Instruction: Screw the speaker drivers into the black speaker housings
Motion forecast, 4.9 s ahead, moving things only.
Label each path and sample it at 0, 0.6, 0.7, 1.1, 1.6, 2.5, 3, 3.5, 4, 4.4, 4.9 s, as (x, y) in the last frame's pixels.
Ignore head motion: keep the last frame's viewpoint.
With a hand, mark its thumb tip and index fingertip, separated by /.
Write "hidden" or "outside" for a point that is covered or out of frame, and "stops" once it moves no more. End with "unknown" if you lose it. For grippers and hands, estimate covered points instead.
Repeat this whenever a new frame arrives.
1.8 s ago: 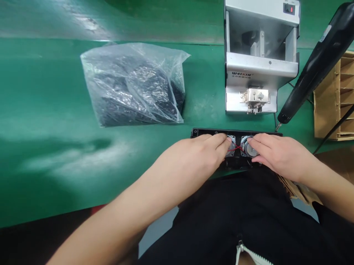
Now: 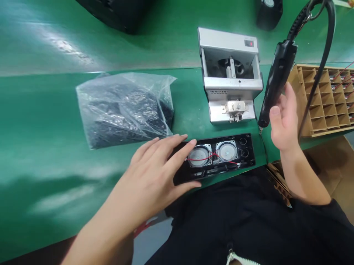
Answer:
black electric screwdriver: (277, 82) (312, 105) (307, 108) (301, 107) hidden hidden hidden (251, 105) (249, 109) (255, 110) (231, 114)
left hand: (195, 170)/(197, 142) (226, 158)/(229, 148) (227, 158)/(229, 148) (226, 158)/(230, 148) (225, 159)/(232, 148) (228, 161)/(228, 150) (226, 159)/(230, 149) (224, 158)/(229, 148) (224, 157)/(228, 150) (223, 156)/(227, 148) (225, 157)/(228, 152)
right hand: (275, 109)/(285, 80) (339, 103)/(306, 77) (347, 101)/(300, 80) (353, 82)/(310, 74) unknown

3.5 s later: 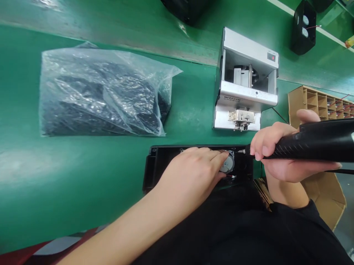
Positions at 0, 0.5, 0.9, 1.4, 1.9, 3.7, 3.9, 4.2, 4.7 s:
black electric screwdriver: (313, 143) (304, 144) (304, 147) (291, 147) (290, 150) (331, 205) (327, 199) (322, 196) (310, 179)
left hand: (220, 169)/(226, 159) (220, 169)/(226, 161) (220, 168)/(225, 158) (221, 168)/(225, 163) (221, 168)/(224, 165) (229, 178)/(232, 182) (232, 174)/(230, 181) (237, 175)/(232, 182) (224, 169)/(225, 158)
right hand: (353, 173)/(302, 117) outside/(314, 117) outside/(320, 119) (339, 172)/(300, 121) outside/(291, 127) (316, 196)/(331, 195) outside outside outside

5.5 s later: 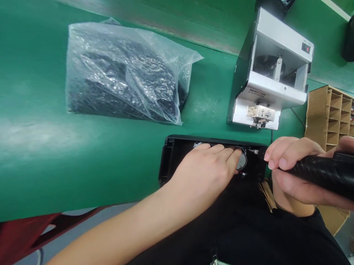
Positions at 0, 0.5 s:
right hand: outside (352, 196)/(343, 148)

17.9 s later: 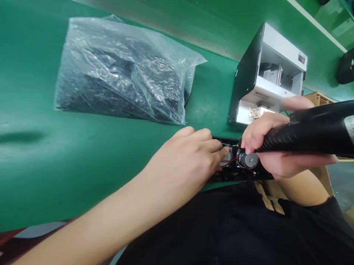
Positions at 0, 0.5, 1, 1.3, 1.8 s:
black electric screwdriver: (310, 132) (306, 134) (303, 135) (301, 136) outside

